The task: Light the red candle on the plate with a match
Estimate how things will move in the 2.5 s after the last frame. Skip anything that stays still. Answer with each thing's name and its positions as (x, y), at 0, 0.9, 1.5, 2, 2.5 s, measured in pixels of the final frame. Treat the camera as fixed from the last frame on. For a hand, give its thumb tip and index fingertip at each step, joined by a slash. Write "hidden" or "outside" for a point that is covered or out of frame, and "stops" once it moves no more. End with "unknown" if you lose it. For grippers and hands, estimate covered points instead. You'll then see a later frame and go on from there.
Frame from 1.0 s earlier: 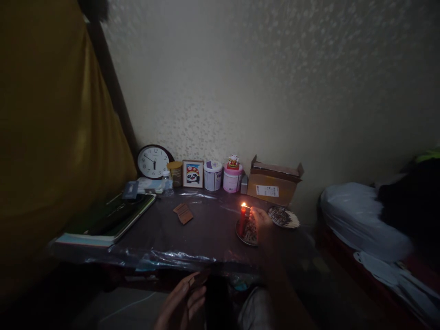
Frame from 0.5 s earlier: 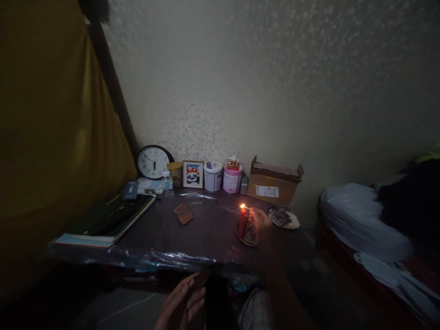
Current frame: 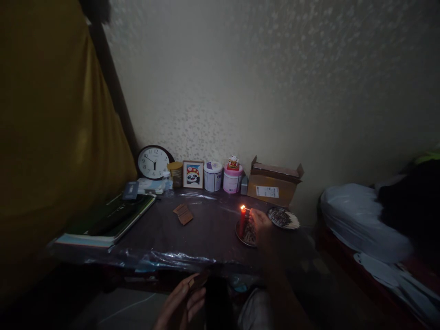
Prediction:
wooden matchstick: (247, 210) (249, 209) (250, 208) (261, 205) (311, 206)
right hand: (252, 208)/(251, 211) (253, 209)/(252, 211) (254, 208)/(253, 209) (267, 202)/(263, 208) (307, 207)/(304, 210)

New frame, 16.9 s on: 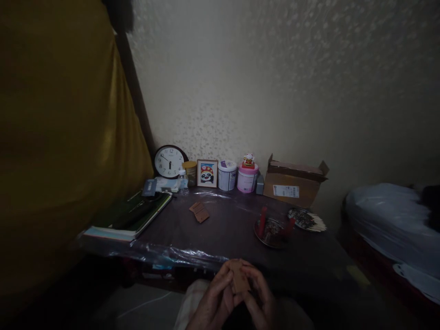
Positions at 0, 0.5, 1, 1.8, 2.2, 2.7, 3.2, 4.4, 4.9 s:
small brown matchbox: (239, 278) (239, 276) (236, 273) (239, 285) stops
wooden matchstick: hidden hidden hidden hidden hidden hidden (251, 269) (258, 264) (259, 258)
left hand: (233, 272)/(240, 265) (234, 272)/(238, 262) (229, 268)/(234, 259) (236, 277)/(244, 268) (236, 277)/(244, 269) (236, 280)/(244, 270) (236, 278)/(243, 263) (234, 279)/(240, 256) (233, 279)/(238, 256)
right hand: (242, 286)/(240, 271) (242, 284)/(240, 268) (242, 282)/(241, 261) (248, 265)/(249, 271) (249, 269)/(241, 272) (247, 273)/(247, 280) (262, 267)/(254, 273) (260, 267)/(261, 267) (258, 262)/(259, 261)

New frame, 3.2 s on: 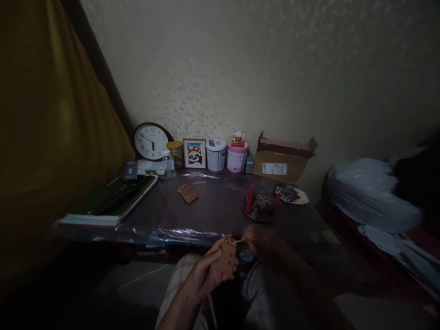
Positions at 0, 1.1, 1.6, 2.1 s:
wooden matchstick: (239, 241) (245, 237) (246, 232) (243, 238)
right hand: (249, 239)/(241, 244) (247, 239)/(248, 239) (245, 235)/(247, 234) (243, 237)/(247, 241)

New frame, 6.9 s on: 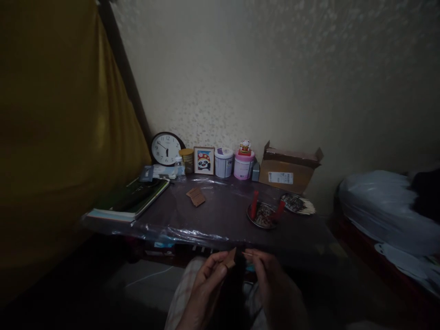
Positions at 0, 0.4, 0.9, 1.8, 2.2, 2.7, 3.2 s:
small brown matchbox: (229, 259) (229, 259) (229, 259) (228, 257) (226, 253) (226, 242) (225, 242)
wooden matchstick: (246, 254) (239, 257) (239, 257) (238, 256) (238, 251) (239, 239) (249, 232)
left hand: (225, 265)/(228, 254) (228, 266)/(228, 256) (228, 266)/(228, 256) (224, 261)/(223, 249) (223, 257)/(222, 246) (222, 245)/(221, 237) (220, 243)/(220, 237)
right hand: (256, 264)/(250, 254) (247, 262)/(238, 258) (246, 264)/(240, 260) (245, 263)/(237, 261) (246, 257)/(237, 255) (249, 245)/(242, 243) (256, 236)/(250, 235)

